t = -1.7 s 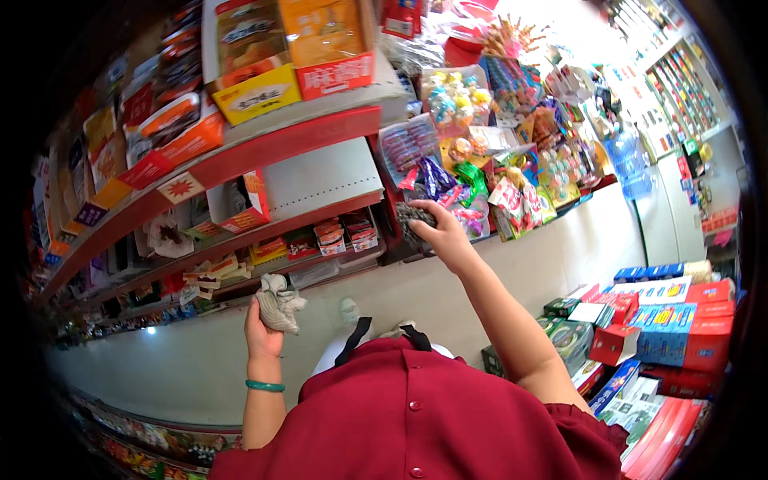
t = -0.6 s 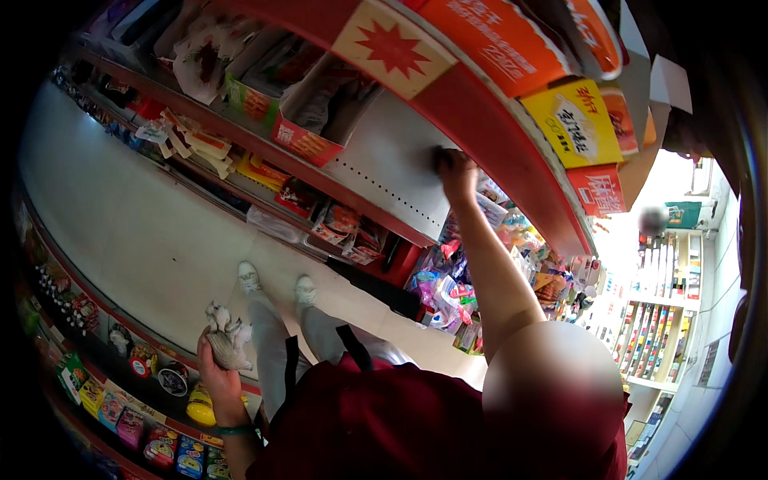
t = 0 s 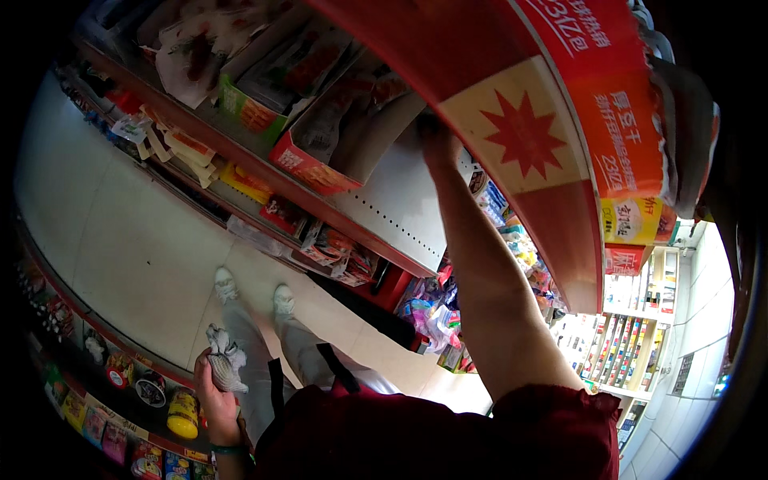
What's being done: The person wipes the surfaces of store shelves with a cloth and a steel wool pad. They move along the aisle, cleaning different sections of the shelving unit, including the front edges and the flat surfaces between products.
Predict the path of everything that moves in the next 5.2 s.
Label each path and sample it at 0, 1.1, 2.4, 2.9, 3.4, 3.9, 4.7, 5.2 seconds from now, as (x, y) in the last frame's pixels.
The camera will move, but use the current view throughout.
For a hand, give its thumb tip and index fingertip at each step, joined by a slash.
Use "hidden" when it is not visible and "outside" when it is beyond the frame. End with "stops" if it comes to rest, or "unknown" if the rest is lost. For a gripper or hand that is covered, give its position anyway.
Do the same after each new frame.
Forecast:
grey cleaning cloth: (224, 360) (222, 365) (216, 361) (217, 359) (218, 358) (223, 358) (241, 349) (368, 212)
steel wool pad: (428, 125) hidden hidden hidden (481, 147) (477, 138) (417, 145) (421, 326)
left hand: (200, 360)/(210, 349) (201, 364)/(211, 357) (196, 361)/(203, 352) (197, 357)/(205, 348) (197, 356)/(207, 348) (203, 355)/(212, 349) (218, 345)/(230, 332) (354, 194)/(360, 166)
right hand: (434, 124)/(444, 119) (457, 121)/(470, 127) (475, 90)/(484, 103) (487, 112)/(496, 124) (476, 143)/(487, 150) (469, 128)/(481, 133) (417, 146)/(425, 137) (421, 327)/(423, 311)

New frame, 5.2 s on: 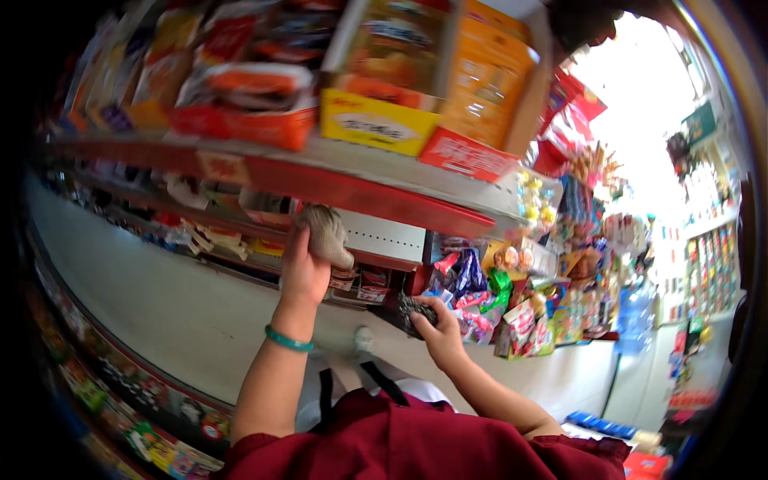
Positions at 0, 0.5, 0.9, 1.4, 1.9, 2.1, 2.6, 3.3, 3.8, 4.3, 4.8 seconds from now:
grey cleaning cloth: (325, 234) (347, 154) (358, 118) (372, 120) (378, 108) (391, 115) (379, 117) (362, 119) (371, 143) (401, 143) (390, 238)
steel wool pad: (415, 314) (479, 389) (472, 404) (481, 390) (475, 387) (474, 383) (469, 383) (464, 388) (482, 388) (481, 388) (492, 350)
left hand: (304, 225)/(309, 206) (336, 114)/(340, 109) (360, 111)/(362, 107) (350, 85)/(358, 81) (380, 106)/(382, 101) (388, 96)/(391, 90) (354, 104)/(354, 97) (355, 109)/(357, 105) (345, 109)/(353, 109) (409, 171)/(408, 157) (384, 248)/(393, 237)
right hand: (414, 315)/(414, 301) (476, 396)/(483, 382) (474, 406)/(478, 399) (484, 392)/(487, 385) (479, 387)/(481, 383) (478, 383)/(480, 379) (474, 383)/(474, 378) (468, 389)/(470, 384) (486, 389)/(488, 383) (485, 388)/(487, 381) (491, 351)/(494, 338)

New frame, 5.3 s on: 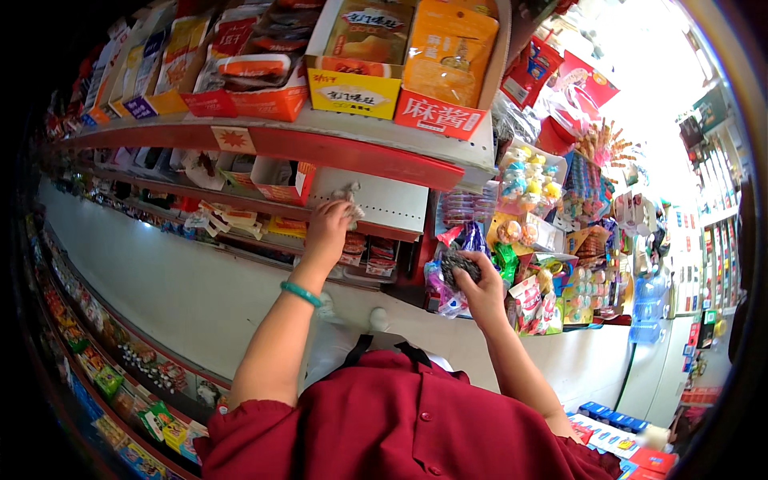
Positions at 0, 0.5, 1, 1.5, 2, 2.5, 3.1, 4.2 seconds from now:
grey cleaning cloth: (346, 202) (279, 328) (290, 333) (286, 339) (286, 340) (287, 342) (301, 336) (304, 338)
steel wool pad: (458, 269) (423, 185) (411, 182) (432, 153) (443, 134) (419, 120) (346, 188) (360, 212)
left hand: (345, 219)/(346, 207) (264, 325)/(269, 315) (272, 334)/(277, 325) (273, 338)/(278, 329) (274, 339)/(280, 333) (276, 341)/(281, 336) (290, 336)/(294, 330) (289, 337)/(295, 330)
right hand: (454, 270)/(459, 256) (419, 186)/(425, 172) (405, 186)/(408, 175) (430, 153)/(437, 145) (439, 124)/(445, 117) (412, 119)/(420, 109) (342, 189)/(336, 178) (367, 217)/(355, 208)

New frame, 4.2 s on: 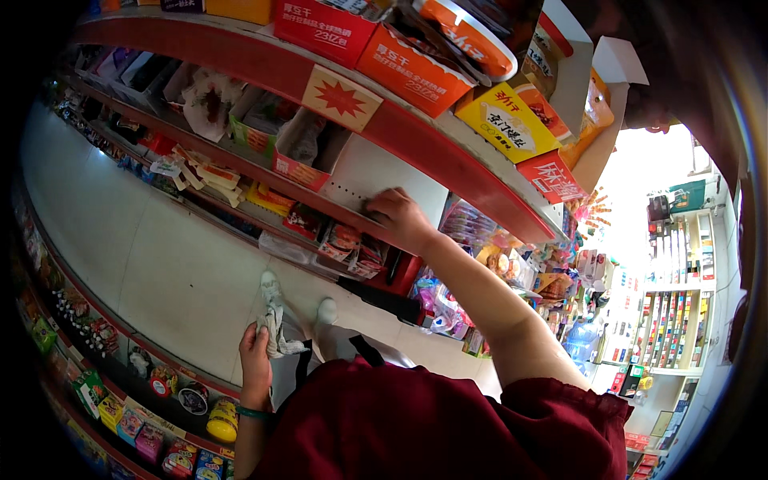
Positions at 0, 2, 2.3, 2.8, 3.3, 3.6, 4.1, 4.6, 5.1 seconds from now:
grey cleaning cloth: (278, 332) (384, 212) (428, 213) (359, 172) (418, 130) (434, 166) (384, 132) (434, 181) (399, 208)
steel wool pad: (373, 211) (466, 347) (466, 347) (464, 349) (459, 364) (463, 364) (466, 364) (469, 364) (484, 365)
left hand: (263, 329)/(268, 321) (378, 217)/(386, 208) (418, 239)/(426, 231) (360, 166)/(363, 151) (425, 152)/(429, 139) (428, 186)/(437, 176) (381, 141)/(387, 127) (419, 203)/(431, 194) (397, 212)/(397, 203)
right hand: (379, 218)/(370, 205) (465, 349)/(474, 339) (464, 348)/(473, 339) (462, 350)/(470, 342) (457, 369)/(464, 359) (461, 368)/(468, 358) unknown

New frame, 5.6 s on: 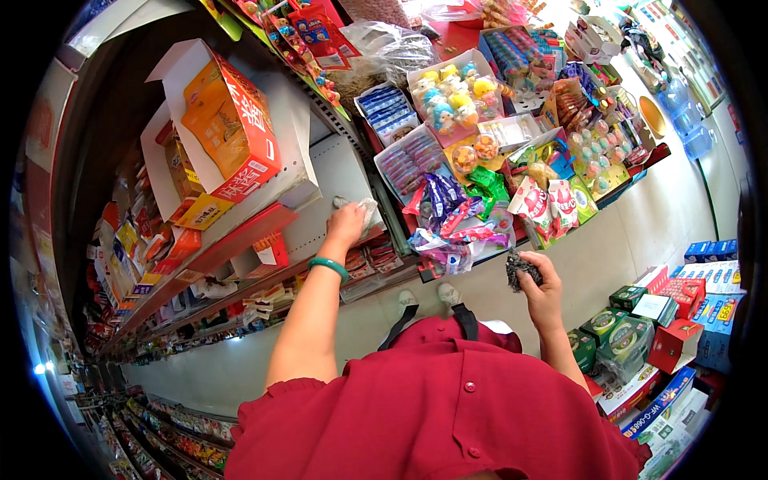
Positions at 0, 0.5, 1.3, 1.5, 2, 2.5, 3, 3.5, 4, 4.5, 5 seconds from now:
grey cleaning cloth: (364, 216) (373, 209) (339, 311) (320, 332) (288, 352) (288, 371) (291, 372) (297, 365) (301, 362) (310, 369) (315, 384)
steel wool pad: (521, 271) (520, 275) (358, 300) (311, 326) (280, 343) (282, 363) (283, 366) (291, 359) (296, 357) (305, 362) (309, 378)
open red snack box with white interior: (262, 256) (262, 256) (262, 256) (262, 256) (262, 256) (261, 246) (276, 244) (331, 291) (356, 316) (374, 325) (355, 347)
left hand: (365, 206)/(358, 213) (356, 190)/(372, 189) (301, 307)/(324, 286) (288, 332)/(312, 306) (268, 348)/(272, 335) (269, 367)/(274, 356) (271, 369)/(276, 359) (276, 360)/(281, 349) (280, 357)/(288, 346) (291, 362)/(295, 354) (297, 381)/(300, 373)
right hand: (520, 275)/(522, 258) (518, 279)/(520, 262) (362, 307)/(349, 287) (322, 334)/(300, 315) (272, 326)/(264, 300) (269, 243)/(291, 236) (285, 234)/(303, 230) (386, 313)/(405, 318) (413, 342)/(425, 343) (433, 335)/(443, 334) (398, 334)/(405, 328)

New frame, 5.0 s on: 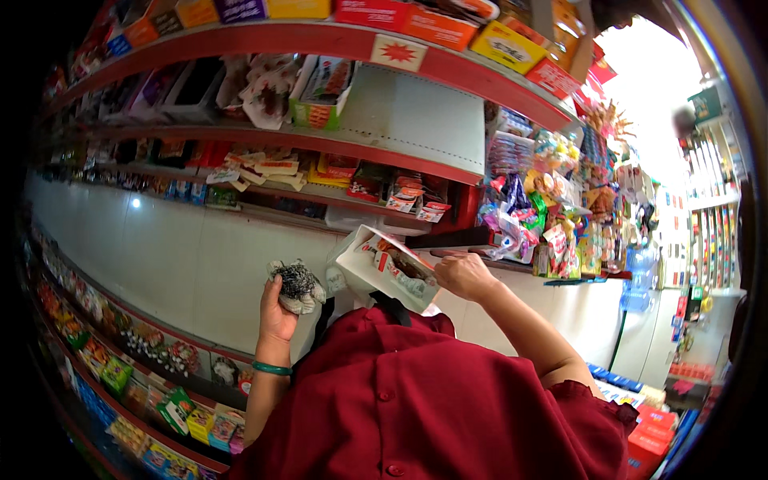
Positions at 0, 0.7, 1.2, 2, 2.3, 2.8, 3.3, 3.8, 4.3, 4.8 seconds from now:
grey cleaning cloth: (299, 292) (302, 316) (317, 291) (326, 270) (349, 278) (420, 331) (438, 362) (431, 370) (424, 366) (421, 369)
steel wool pad: (295, 281) (296, 306) (309, 283) (334, 261) (360, 271) (428, 327) (445, 357) (434, 367) (425, 365) (421, 369)
open red snack box with white interior: (386, 270) (355, 259) (375, 237) (450, 286) (474, 332) (482, 401) (475, 438) (469, 449) (476, 440) (474, 444)
left hand: (277, 278)/(284, 270) (279, 309)/(283, 298) (288, 281)/(297, 271) (324, 243)/(337, 247) (355, 253)/(365, 262) (436, 314)/(437, 319) (457, 349)/(451, 351) (446, 361)/(440, 356) (439, 358)/(431, 353) (435, 361)/(428, 356)
right hand: (437, 279)/(444, 276) (406, 256)/(413, 252) (433, 249)/(437, 245) (462, 329)/(468, 333) (465, 372)/(465, 376) (458, 423)/(452, 424) (454, 445)/(445, 445) (454, 449)/(446, 446) (462, 441)/(455, 439) (461, 444)/(453, 441)

